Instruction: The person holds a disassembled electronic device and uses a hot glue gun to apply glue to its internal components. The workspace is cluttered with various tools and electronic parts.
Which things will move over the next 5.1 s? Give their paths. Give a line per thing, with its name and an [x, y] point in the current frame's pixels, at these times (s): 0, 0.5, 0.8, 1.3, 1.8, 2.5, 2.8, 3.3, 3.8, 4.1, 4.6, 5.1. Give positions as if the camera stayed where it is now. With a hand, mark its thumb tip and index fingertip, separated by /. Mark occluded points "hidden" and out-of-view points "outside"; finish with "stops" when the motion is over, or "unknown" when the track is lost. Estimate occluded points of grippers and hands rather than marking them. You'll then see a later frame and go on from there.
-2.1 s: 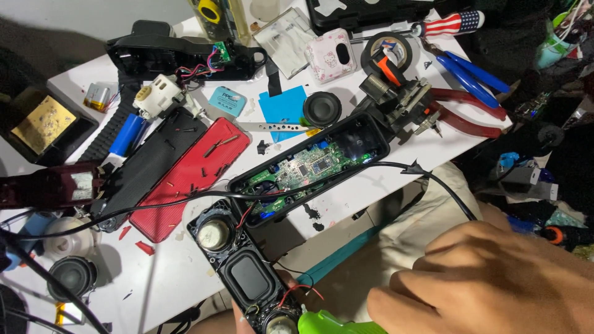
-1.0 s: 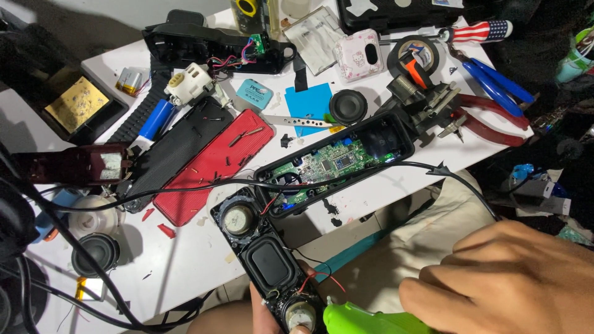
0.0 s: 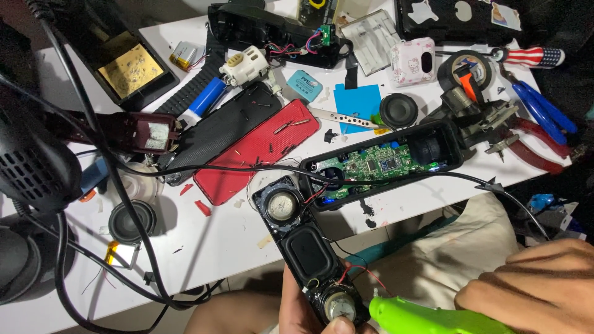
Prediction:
left hand: [348, 311]/[310, 245] [346, 319]/[323, 252] [349, 319]/[329, 256] [350, 312]/[327, 252] [348, 311]/[325, 250] [349, 311]/[320, 246] [348, 311]/[312, 242] [343, 313]/[316, 244] [342, 316]/[317, 238] [343, 314]/[320, 240] [344, 318]/[322, 241] [338, 317]/[318, 237]
right hand: outside/[492, 329] outside/[484, 319] outside/[492, 321] outside/[459, 311] outside/[470, 312] outside/[488, 313] outside/[474, 315] outside/[475, 316] outside/[484, 315] outside/[485, 312] outside/[480, 314] outside/[475, 312]

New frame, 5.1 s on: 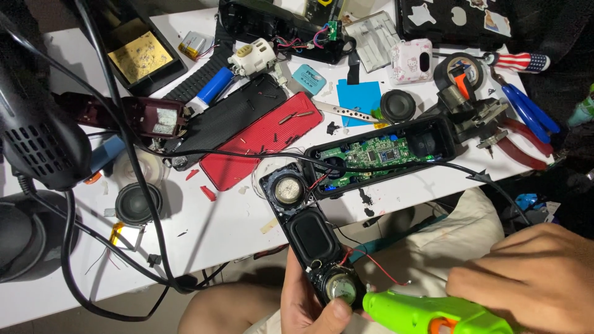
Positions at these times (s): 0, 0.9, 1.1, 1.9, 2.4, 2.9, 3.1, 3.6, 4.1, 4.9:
green hot glue gun: [434, 315] [455, 306] [447, 309] [437, 312] [416, 308] stops
left hand: [342, 302]/[319, 227] [312, 280]/[323, 227] [309, 281]/[322, 229] [311, 280]/[324, 229] [305, 284]/[319, 226] [306, 286]/[318, 229] stops
right hand: outside/[470, 301] [478, 313]/[497, 308] [475, 306]/[495, 308] [476, 314]/[493, 309] [540, 293]/[517, 280] [505, 305]/[508, 295] [519, 307]/[506, 281] [514, 306]/[496, 276] [532, 279]/[510, 259] [526, 290]/[506, 263]

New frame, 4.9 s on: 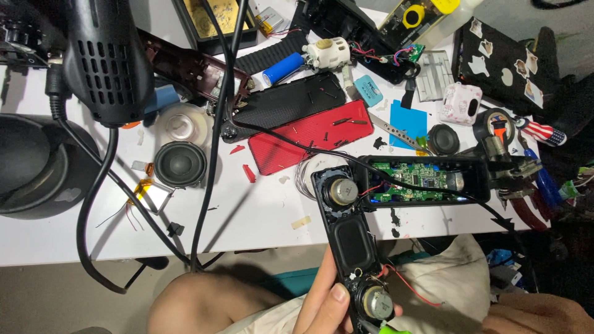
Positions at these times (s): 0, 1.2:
right hand: [497, 332]/[483, 304] outside/[486, 326]

